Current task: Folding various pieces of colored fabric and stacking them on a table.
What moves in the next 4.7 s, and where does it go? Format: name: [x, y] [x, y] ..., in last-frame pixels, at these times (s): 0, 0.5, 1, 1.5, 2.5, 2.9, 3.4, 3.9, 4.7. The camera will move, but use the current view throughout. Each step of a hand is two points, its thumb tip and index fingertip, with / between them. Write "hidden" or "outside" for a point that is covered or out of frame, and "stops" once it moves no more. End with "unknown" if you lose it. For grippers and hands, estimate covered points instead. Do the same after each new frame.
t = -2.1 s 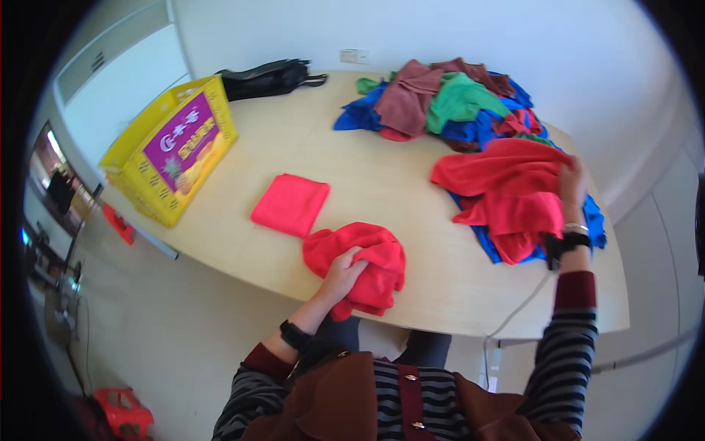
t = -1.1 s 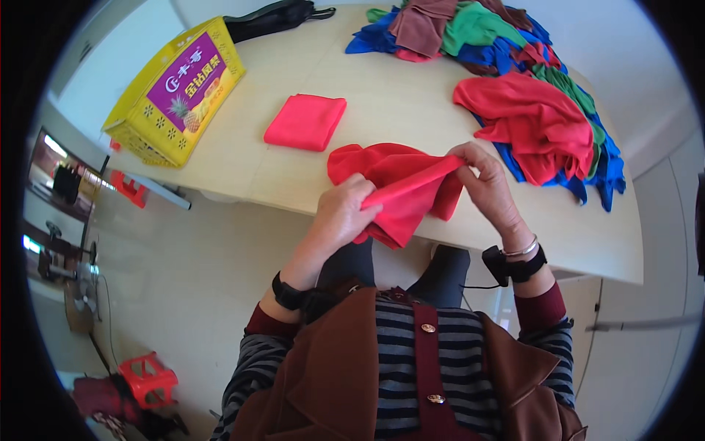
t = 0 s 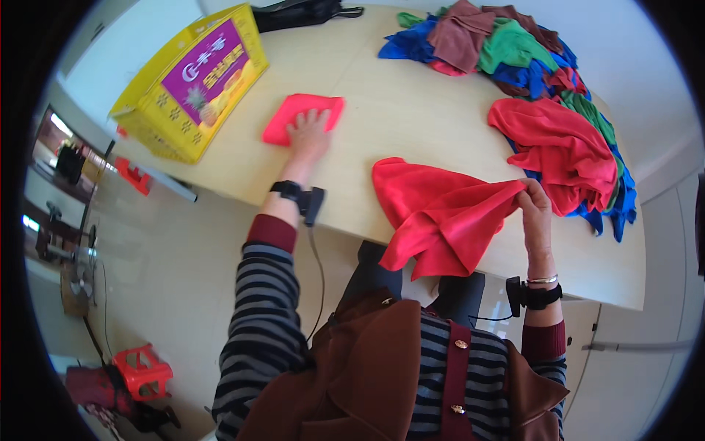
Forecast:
red cloth towel: [441, 215] [448, 208] [442, 213] [499, 171] [470, 151] [467, 139] [443, 188] [470, 212] [449, 180]
small folded red towel: [303, 119] [285, 119] stops
left hand: [324, 131]/[320, 110] [439, 213]/[442, 183] [399, 178]/[397, 180] [368, 113]/[360, 112] [271, 7]/[275, 8] outside [268, 18]/[275, 20] [429, 149]/[427, 145] [452, 222]/[447, 217]
right hand: [516, 186]/[511, 181] [512, 165]/[512, 159] [485, 231]/[492, 226] [600, 154]/[598, 153] [633, 178]/[628, 179] [655, 178]/[651, 164] [626, 152]/[620, 152] [583, 176]/[580, 180] [530, 191]/[523, 192]

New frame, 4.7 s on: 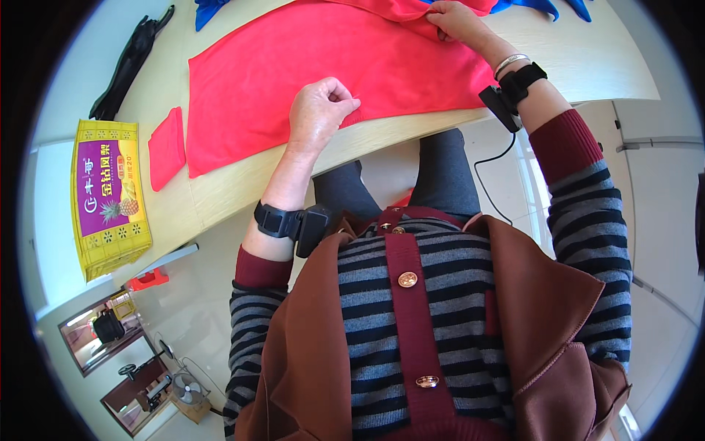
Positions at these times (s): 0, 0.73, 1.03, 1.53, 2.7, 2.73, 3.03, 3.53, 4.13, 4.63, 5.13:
red cloth towel: [336, 64] [316, 68] [327, 64] [304, 81] [310, 107] [312, 108] [322, 109] [275, 98] [325, 108] [289, 9] outside
left hand: [356, 102]/[348, 101] [282, 292]/[279, 295] [213, 275]/[214, 276] [189, 68]/[184, 71] [285, 71]/[278, 71] [284, 71]/[276, 72] [307, 81]/[297, 75] [331, 97]/[327, 83] [278, 57]/[276, 49] [122, 10]/[129, 9] unknown
right hand: [430, 15]/[425, 21] [439, 14]/[436, 17] [446, 14]/[442, 15] [444, 21]/[440, 23] [310, 69]/[313, 69] [314, 69]/[316, 67] [324, 77]/[325, 74] [338, 92]/[334, 90] [372, 91]/[370, 96] unknown

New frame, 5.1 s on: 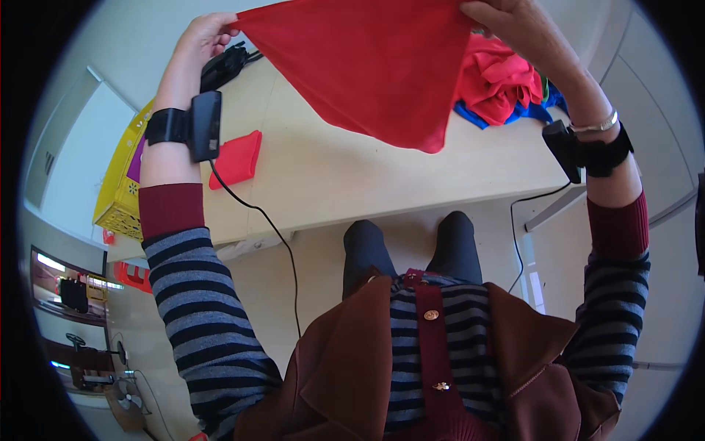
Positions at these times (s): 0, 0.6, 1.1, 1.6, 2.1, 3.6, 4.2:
red cloth towel: [369, 66] [281, 110] [384, 152] [381, 149] [382, 152] [347, 131] [326, 94]
left hand: [235, 15]/[238, 21] [209, 27]/[214, 30] [373, 86]/[375, 90] [319, 193]/[310, 194] [314, 192]/[309, 197] [264, 116]/[266, 108] [221, 69]/[225, 62]
right hand: outside/[464, 12] [313, 106]/[310, 119] [443, 191]/[437, 195] [461, 197]/[456, 202] [459, 202]/[455, 207] [490, 116]/[481, 122] [439, 13]/[426, 19]

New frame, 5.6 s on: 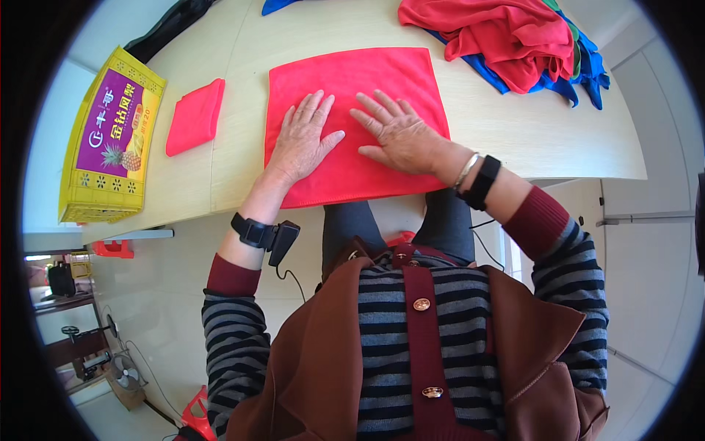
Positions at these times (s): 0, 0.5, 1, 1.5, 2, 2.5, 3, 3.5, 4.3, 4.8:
left hand: [334, 130]/[325, 99] [325, 105]/[310, 76] [317, 84]/[301, 64] [329, 79]/[318, 61] [339, 135]/[326, 103] [306, 190]/[289, 158] [290, 205]/[292, 185] [274, 188]/[275, 176] [276, 94]/[279, 94] [282, 103]/[276, 100]
right hand: [367, 145]/[362, 109] [400, 92]/[408, 58] [393, 67]/[408, 43] [362, 76]/[368, 50] [384, 132]/[390, 91] unknown

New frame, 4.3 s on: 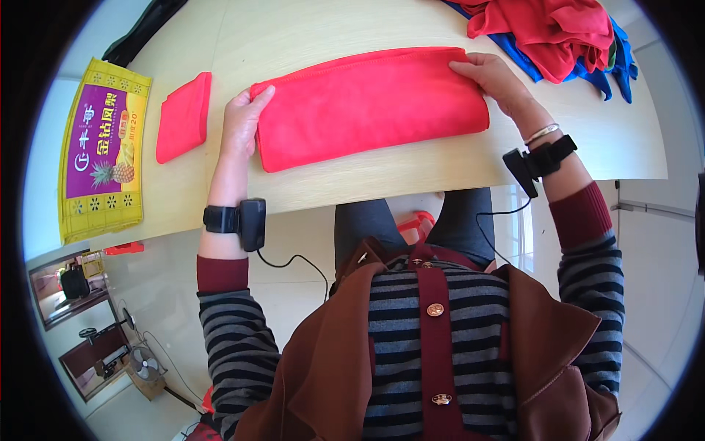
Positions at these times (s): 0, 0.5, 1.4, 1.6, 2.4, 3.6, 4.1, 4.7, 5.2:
red cloth towel: [369, 105] [371, 107] [369, 112] [366, 117] [381, 118] stops
left hand: [264, 86]/[268, 84] [274, 93]/[267, 89] [271, 140]/[256, 124] [268, 156]/[253, 141] [334, 125]/[310, 95] [304, 118]/[280, 96] [281, 126]/[256, 122] [362, 116]/[344, 80] [334, 109]/[312, 77]
right hand: [452, 58]/[451, 62] [453, 64]/[457, 64] [471, 104]/[478, 90] [476, 115]/[481, 98] [407, 109]/[417, 72] [441, 99]/[450, 69] [465, 84]/[476, 58] [394, 103]/[400, 66] [431, 96]/[439, 61]

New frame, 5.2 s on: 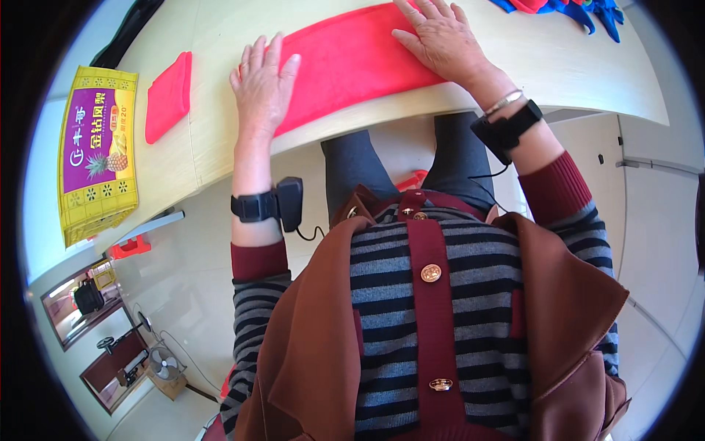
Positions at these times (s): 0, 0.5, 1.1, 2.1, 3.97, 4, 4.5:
red cloth towel: [347, 61] [347, 61] [347, 61] [347, 61] [421, 52] [423, 53] [426, 47]
left hand: [302, 57]/[280, 34] [348, 85]/[330, 49] [364, 93]/[343, 57] [309, 70]/[287, 47] [467, 23]/[452, 25] [467, 24]/[451, 27] [419, 42]/[405, 11]
right hand: [395, 29]/outside [407, 59]/[410, 25] [366, 76]/[366, 37] [402, 50]/[415, 16] [400, 133]/[399, 95] [400, 133]/[398, 95] [407, 132]/[395, 96]

